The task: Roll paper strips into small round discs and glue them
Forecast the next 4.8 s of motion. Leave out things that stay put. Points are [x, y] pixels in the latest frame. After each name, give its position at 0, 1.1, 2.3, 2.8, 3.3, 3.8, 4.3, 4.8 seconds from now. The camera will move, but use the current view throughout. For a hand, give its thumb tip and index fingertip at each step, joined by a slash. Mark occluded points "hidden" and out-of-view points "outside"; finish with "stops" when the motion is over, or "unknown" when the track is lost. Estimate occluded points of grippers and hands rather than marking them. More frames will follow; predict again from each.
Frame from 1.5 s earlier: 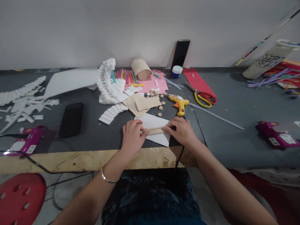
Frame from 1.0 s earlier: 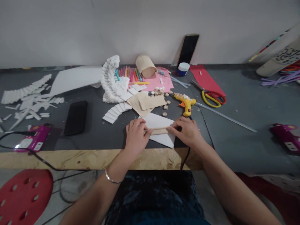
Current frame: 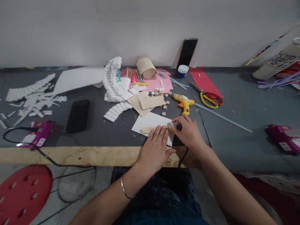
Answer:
left hand: [172, 148]/[167, 131] [155, 140]/[155, 133] [145, 128]/[147, 128] [146, 127]/[144, 129] [149, 131]/[148, 128] [149, 127]/[147, 129] [150, 125]/[145, 128] [149, 125]/[144, 128]
right hand: [170, 126]/[172, 125] [165, 143]/[164, 129] [170, 131]/[166, 131] [170, 129]/[171, 130] stops

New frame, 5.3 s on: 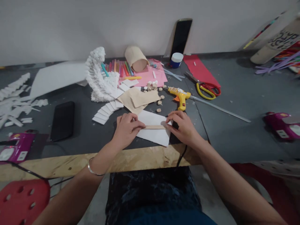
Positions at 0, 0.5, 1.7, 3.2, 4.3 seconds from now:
beige paper strip: [154, 127] [153, 127] [152, 128] [150, 129] [160, 130]
left hand: [139, 126]/[144, 126] [147, 126]/[145, 127] [145, 127]/[147, 126] [138, 129]/[142, 129] [154, 142]/[157, 127]
right hand: [167, 124]/[166, 122] [165, 128]/[163, 127] [163, 127]/[160, 126] [168, 134]/[159, 131] [174, 140]/[163, 132]

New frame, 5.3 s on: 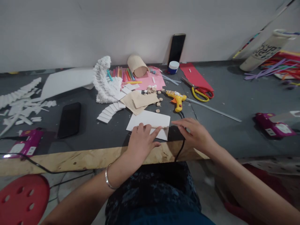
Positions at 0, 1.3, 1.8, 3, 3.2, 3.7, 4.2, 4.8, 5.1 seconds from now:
beige paper strip: [156, 128] [156, 126] [161, 124] [150, 110] [152, 109] [156, 110] [155, 113] [155, 112] [157, 111]
left hand: [157, 144]/[160, 127] [148, 126]/[150, 127] [159, 123]/[158, 125] [147, 112]/[151, 113] [148, 114]/[151, 116] [152, 116]/[150, 122] [153, 126]/[151, 131] [153, 125]/[157, 124] [151, 124]/[152, 125]
right hand: [177, 127]/[169, 125] [165, 126]/[164, 127] [168, 122]/[163, 124] [154, 104]/[152, 107] [158, 102]/[155, 104] [163, 96]/[163, 101] [154, 104]/[155, 108] [154, 104]/[154, 108] [159, 101]/[158, 106]

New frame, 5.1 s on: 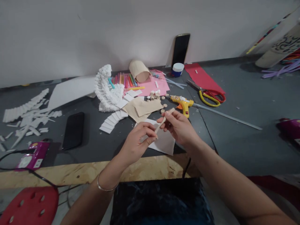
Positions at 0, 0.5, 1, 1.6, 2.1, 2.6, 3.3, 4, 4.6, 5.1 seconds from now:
beige paper strip: [162, 122] [161, 124] [161, 124] [150, 132] [147, 131] [151, 128] [144, 127] [144, 129] stops
left hand: [156, 137]/[157, 138] [156, 138]/[154, 137] [152, 132]/[150, 128] [143, 127]/[145, 122] [141, 126]/[141, 120] [141, 127]/[141, 120] [139, 125]/[140, 121] [138, 127]/[140, 123] [140, 126]/[142, 123] [141, 127]/[143, 125]
right hand: [165, 112]/[163, 116] [165, 112]/[163, 116] [167, 112]/[166, 117] [151, 134]/[149, 134] [151, 125]/[152, 129] [145, 127]/[143, 126] [146, 128]/[144, 125] [148, 129]/[146, 127] [146, 130]/[143, 128] [148, 131]/[143, 130]

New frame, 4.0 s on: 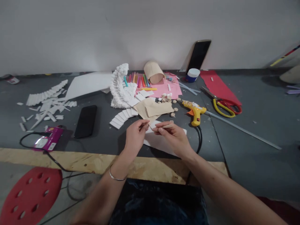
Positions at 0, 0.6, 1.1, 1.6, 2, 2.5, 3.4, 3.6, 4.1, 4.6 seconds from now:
beige paper strip: [153, 129] [155, 129] [155, 130] [156, 129] [156, 128] [158, 127] [156, 128] [158, 126] [158, 130] [160, 124]
left hand: [146, 125]/[149, 122] [149, 125]/[151, 123] [150, 126]/[152, 125] [150, 125]/[151, 125] [151, 125]/[153, 126] [151, 124]/[153, 124] [151, 124]/[151, 124] [152, 124]/[152, 123] [152, 127]/[152, 125] [150, 124]/[148, 125]
right hand: [158, 129]/[155, 126] [155, 130]/[152, 127] [156, 131]/[151, 130] [158, 131]/[150, 127] [157, 130]/[152, 133] [157, 128]/[152, 132] [157, 129]/[150, 129] [158, 128]/[152, 127] [158, 132]/[154, 130] [163, 122]/[161, 119]

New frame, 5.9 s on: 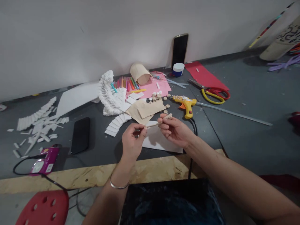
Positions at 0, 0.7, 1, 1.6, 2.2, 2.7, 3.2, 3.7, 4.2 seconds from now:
beige paper strip: [156, 124] [155, 132] [155, 134] [153, 132] [150, 129] [151, 130] [152, 131] [152, 134] [152, 139]
left hand: [146, 128]/[144, 128] [146, 130]/[143, 131] [149, 132]/[146, 133] [148, 132]/[146, 134] [148, 129]/[146, 130] [151, 131]/[150, 127] [152, 131]/[150, 131] [155, 136]/[149, 136] [159, 144]/[149, 140]
right hand: [162, 119]/[160, 117] [164, 133]/[158, 130] [165, 134]/[160, 138] [156, 132]/[155, 135] [155, 133]/[147, 131] [155, 133]/[148, 132] [155, 132]/[154, 134] [155, 134]/[154, 135] [155, 139]/[155, 141]

